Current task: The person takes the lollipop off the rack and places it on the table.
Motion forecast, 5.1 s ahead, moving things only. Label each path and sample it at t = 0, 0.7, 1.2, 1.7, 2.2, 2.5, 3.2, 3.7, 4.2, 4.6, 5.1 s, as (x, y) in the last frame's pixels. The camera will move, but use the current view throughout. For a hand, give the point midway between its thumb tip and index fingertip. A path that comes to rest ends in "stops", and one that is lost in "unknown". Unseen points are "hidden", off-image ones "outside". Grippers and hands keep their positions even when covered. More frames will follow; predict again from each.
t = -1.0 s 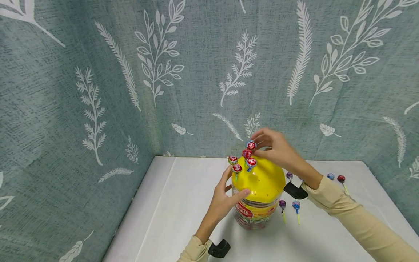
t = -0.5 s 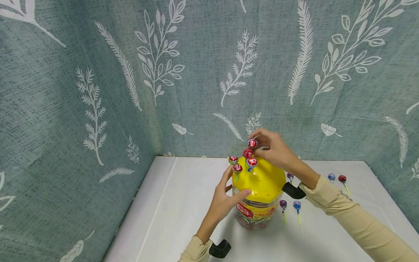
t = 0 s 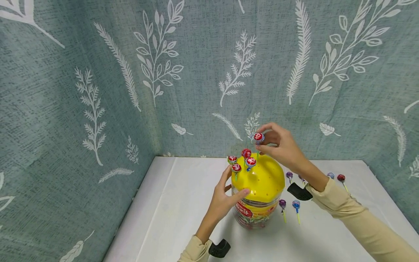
blue lollipop with green stick: (259, 138) (279, 147) (292, 157) (299, 168) (306, 179) (308, 185) (309, 196) (309, 201) stops
right hand: (250, 140) (270, 149) (282, 158) (290, 168) (296, 179) (298, 185) (301, 197) (302, 202) (302, 204) (304, 201) (302, 181)

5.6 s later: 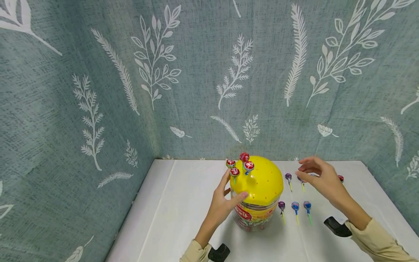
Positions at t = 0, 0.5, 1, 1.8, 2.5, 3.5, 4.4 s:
blue lollipop with yellow stick: (249, 167) (249, 167) (249, 167) (248, 165) (260, 155) (287, 159) (308, 174)
right hand: (291, 167) (276, 163) (256, 165) (238, 167) (251, 157) (279, 162) (299, 175)

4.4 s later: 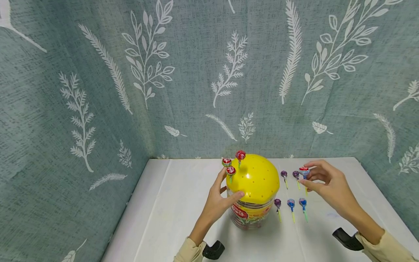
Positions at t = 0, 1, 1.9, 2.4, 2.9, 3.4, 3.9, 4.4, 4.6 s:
blue lollipop with yellow stick: (304, 172) (314, 184) (316, 195) (315, 201) (315, 201) (315, 202) stops
right hand: (294, 173) (306, 184) (309, 197) (310, 201) (309, 201) (313, 197) (305, 184) (294, 170) (289, 166)

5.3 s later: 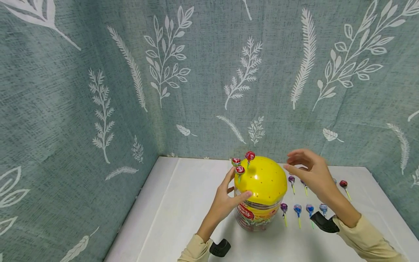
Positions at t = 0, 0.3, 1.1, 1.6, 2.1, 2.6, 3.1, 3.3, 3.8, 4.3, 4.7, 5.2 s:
red lollipop with green stick: (250, 156) (250, 156) (250, 156) (248, 155) (252, 149) (265, 149) (285, 152) (294, 155) (309, 163) (322, 171) (331, 178) (337, 185)
right hand: (280, 160) (268, 157) (245, 156) (241, 156) (245, 150) (258, 150) (277, 154) (286, 157) (301, 164) (313, 172) (321, 178) (329, 184)

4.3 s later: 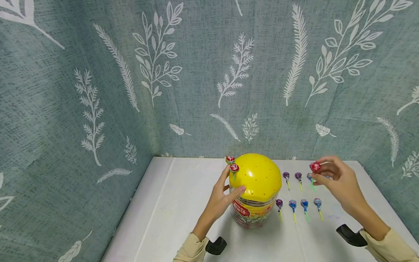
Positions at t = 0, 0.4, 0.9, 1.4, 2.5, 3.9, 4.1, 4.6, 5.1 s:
red lollipop with green stick: (315, 167) (324, 173) (330, 180) (334, 188) (330, 199) (333, 203) stops
right hand: (306, 168) (314, 174) (322, 180) (327, 188) (326, 200) (317, 183) (310, 176) (292, 167) (273, 163)

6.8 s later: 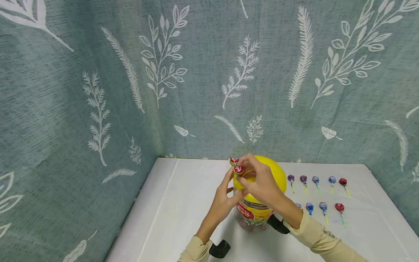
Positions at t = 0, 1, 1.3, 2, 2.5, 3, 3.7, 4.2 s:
green lollipop with red top: (239, 170) (258, 160) (269, 158) (295, 159) (314, 165) (334, 176) (355, 186) (356, 196)
right hand: (232, 172) (252, 161) (262, 160) (288, 161) (306, 167) (325, 176) (347, 186) (349, 196)

